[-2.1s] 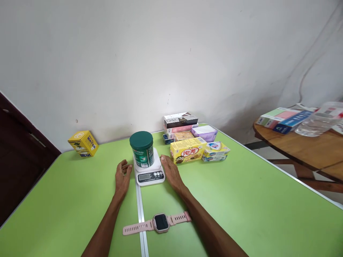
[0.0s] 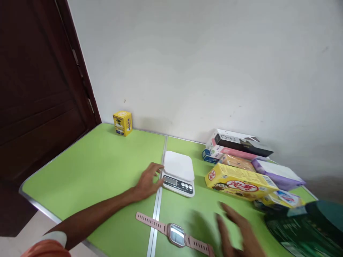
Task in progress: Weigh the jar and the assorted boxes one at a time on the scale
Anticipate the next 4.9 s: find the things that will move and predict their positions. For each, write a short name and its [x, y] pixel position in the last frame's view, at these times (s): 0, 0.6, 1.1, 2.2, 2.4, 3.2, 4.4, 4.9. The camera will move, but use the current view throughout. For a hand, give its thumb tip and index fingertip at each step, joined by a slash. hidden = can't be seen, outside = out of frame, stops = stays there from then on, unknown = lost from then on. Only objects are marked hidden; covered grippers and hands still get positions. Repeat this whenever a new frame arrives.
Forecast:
yellow cube WATER box: [123, 123] [123, 122] [123, 128] [189, 151] [186, 153] [184, 154] [185, 158] [276, 217]
left hand: [162, 180]/[164, 169] [130, 133]/[115, 126] [129, 138]/[118, 133] [185, 171]/[179, 149] [182, 172]/[178, 149] [155, 160]/[154, 157] [189, 174]/[181, 151] [283, 248]/[260, 193]
right hand: [214, 221]/[220, 205] [127, 146]/[129, 137] [124, 147]/[133, 137] [184, 168]/[191, 167] [182, 169]/[189, 167] [197, 187]/[199, 181] [195, 188]/[206, 172] [290, 254]/[292, 242]

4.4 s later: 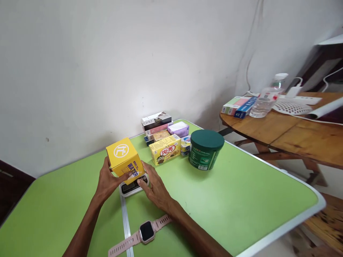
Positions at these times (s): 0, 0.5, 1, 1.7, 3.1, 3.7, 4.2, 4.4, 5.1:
yellow cube WATER box: [125, 161] [184, 159] [186, 158] [185, 160] [189, 159] [126, 157] [120, 161] stops
left hand: [130, 172]/[118, 158] [191, 177]/[172, 151] [188, 180]/[169, 155] [169, 197]/[166, 185] unknown
right hand: [140, 180]/[140, 162] [196, 176]/[196, 167] [197, 177]/[199, 168] [209, 182]/[203, 176] [197, 183]/[198, 171] [136, 170]/[136, 165] [139, 172]/[140, 164] [152, 174]/[152, 171] [158, 173]/[158, 173]

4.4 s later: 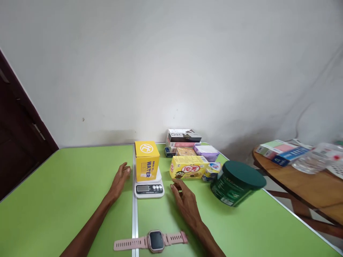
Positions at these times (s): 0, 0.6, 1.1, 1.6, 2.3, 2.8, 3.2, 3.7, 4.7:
yellow cube WATER box: [147, 161] [147, 161] [147, 161] [147, 161] [142, 159] [89, 154] [92, 145] stops
left hand: [129, 170]/[127, 164] [131, 180]/[127, 174] [132, 182]/[128, 175] [135, 177]/[126, 162] [141, 171]/[135, 152] [89, 161]/[88, 152] [94, 156]/[91, 153] [94, 162]/[86, 157] [249, 199]/[228, 170]
right hand: [172, 185]/[170, 182] [178, 187]/[175, 186] [177, 187]/[174, 186] [177, 188]/[174, 186] [148, 169]/[148, 160] [95, 165]/[98, 152] [94, 156]/[100, 146] [117, 192]/[112, 174] [230, 190]/[242, 181]

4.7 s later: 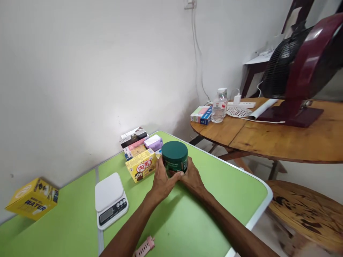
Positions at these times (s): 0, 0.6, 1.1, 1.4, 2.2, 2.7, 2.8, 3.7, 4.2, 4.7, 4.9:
green lidded jar: [175, 158] [134, 179] [101, 179] [101, 182] [102, 182] [102, 182] [102, 182] [65, 193] [65, 189] [62, 184] [56, 188]
left hand: [180, 172]/[165, 154] [140, 195]/[122, 176] [104, 190]/[92, 181] [102, 193]/[91, 182] [80, 210]/[86, 203] [103, 197]/[88, 186] [106, 191]/[92, 182] [67, 201]/[53, 196] [49, 204]/[32, 208] [54, 202]/[24, 208] [55, 203]/[25, 212]
right hand: [173, 170]/[180, 156] [134, 194]/[140, 173] [105, 193]/[106, 177] [102, 199]/[109, 174] [119, 196]/[124, 181] [110, 199]/[115, 176] [106, 197]/[109, 174] [67, 207]/[68, 190] [63, 204]/[72, 184] [59, 196]/[72, 178] [50, 210]/[66, 184]

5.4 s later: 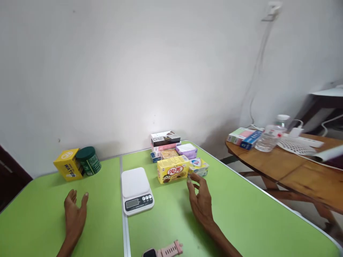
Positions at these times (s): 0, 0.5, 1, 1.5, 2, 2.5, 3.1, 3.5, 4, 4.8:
long yellow snack box: [173, 169] [174, 169] [173, 168] [131, 173] [133, 177] [129, 174] [65, 188] [62, 180] stops
left hand: [88, 190]/[76, 188] [166, 173]/[163, 157] [163, 172]/[162, 162] [122, 176]/[119, 165] [124, 188]/[115, 172] [115, 184]/[114, 174] [63, 199]/[54, 194] [64, 194]/[48, 190] [69, 197]/[66, 192] [192, 180]/[182, 167]
right hand: [188, 180]/[190, 174] [188, 176]/[189, 168] [189, 177]/[190, 168] [147, 179]/[146, 171] [152, 173]/[154, 163] [135, 184]/[143, 172] [75, 200]/[82, 184] [75, 202]/[78, 184] [75, 253]/[81, 217] [211, 163]/[204, 161]

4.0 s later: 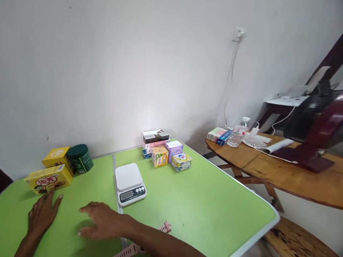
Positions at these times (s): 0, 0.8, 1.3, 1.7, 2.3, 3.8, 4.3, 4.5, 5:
yellow and white soap pack: [181, 161] [180, 160] [180, 167] [178, 181] [127, 171] stops
left hand: [60, 195]/[54, 191] [179, 170]/[170, 160] [180, 175]/[176, 165] [173, 191]/[170, 176] [124, 181]/[122, 170] [119, 182]/[113, 174] stops
right hand: [73, 243]/[76, 211] [194, 155]/[188, 154] [192, 160]/[185, 161] [187, 174]/[182, 173] [133, 165]/[130, 166] [144, 170]/[143, 167] unknown

